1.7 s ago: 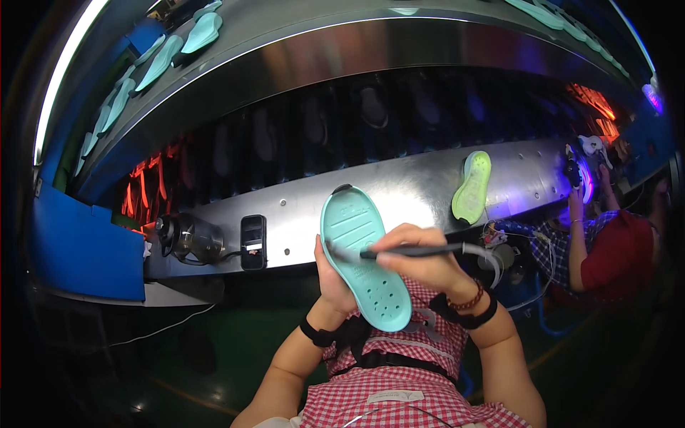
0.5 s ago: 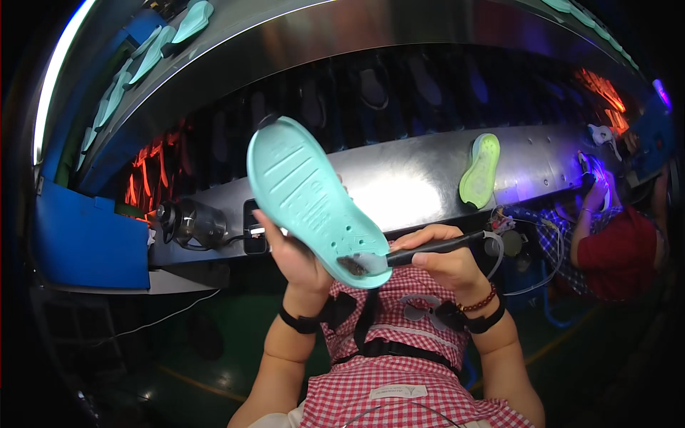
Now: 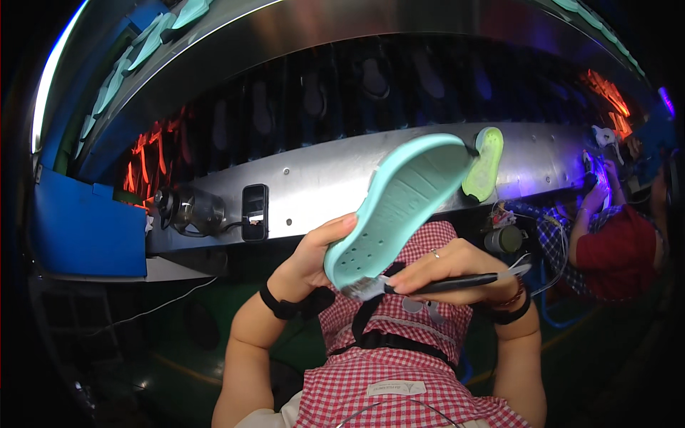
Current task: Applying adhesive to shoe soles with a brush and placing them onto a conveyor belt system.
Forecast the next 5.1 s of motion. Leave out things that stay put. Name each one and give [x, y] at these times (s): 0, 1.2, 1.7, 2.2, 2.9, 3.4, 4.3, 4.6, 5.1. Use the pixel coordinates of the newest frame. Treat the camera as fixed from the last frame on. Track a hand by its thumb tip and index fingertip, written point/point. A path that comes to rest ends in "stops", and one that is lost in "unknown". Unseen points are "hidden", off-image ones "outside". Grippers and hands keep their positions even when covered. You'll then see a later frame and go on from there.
turquoise shoe sole: [396, 212] [359, 240] [340, 236] [309, 225] [328, 182] [335, 163] [381, 243] [377, 245] [386, 213]
black-handled glue brush: [423, 285] [418, 249] [422, 281] [411, 289] [400, 264] [401, 253] [436, 290] [445, 282] [411, 247]
left hand: [345, 215]/[380, 214] [298, 208]/[368, 202] [280, 219]/[335, 197] [237, 219]/[287, 182] [283, 213]/[338, 185] [286, 201]/[336, 172] [358, 226]/[377, 235] [351, 232]/[369, 238] [346, 215]/[373, 214]
right hand: [418, 300]/[405, 287] [408, 262]/[402, 245] [407, 289]/[398, 273] [400, 297]/[389, 284] [393, 277]/[384, 259] [400, 265]/[390, 247] [433, 292]/[408, 290] [441, 282]/[421, 277] [405, 259]/[393, 247]

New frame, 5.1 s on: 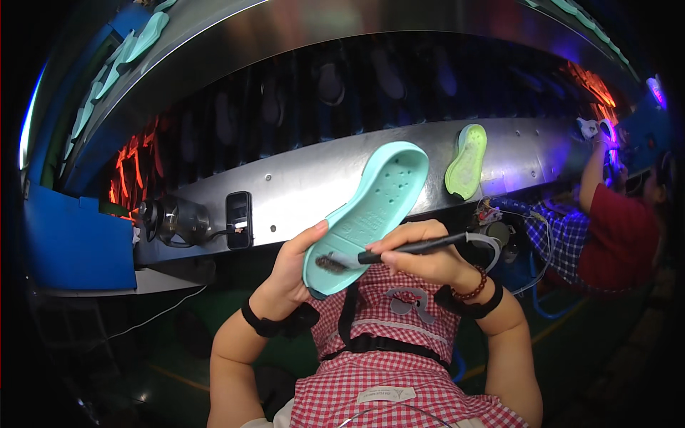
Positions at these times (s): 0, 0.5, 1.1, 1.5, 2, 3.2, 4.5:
turquoise shoe sole: [366, 217] [360, 216] [350, 223] [332, 192] [192, 4] stops
black-handled glue brush: [394, 251] [392, 257] [410, 204] [408, 248] [444, 209] [458, 192] [368, 222]
turquoise shoe sole: hidden hidden hidden outside outside outside [353, 219]
left hand: [326, 222]/[354, 218] [318, 225]/[348, 217] [315, 228]/[347, 222] [278, 204]/[315, 196] outside outside [305, 210]/[346, 194]
right hand: [387, 264]/[375, 252] [387, 259]/[378, 249] [397, 205]/[398, 193] [409, 257]/[398, 244] [453, 210]/[444, 197] [459, 200]/[456, 184] [363, 228]/[358, 214]

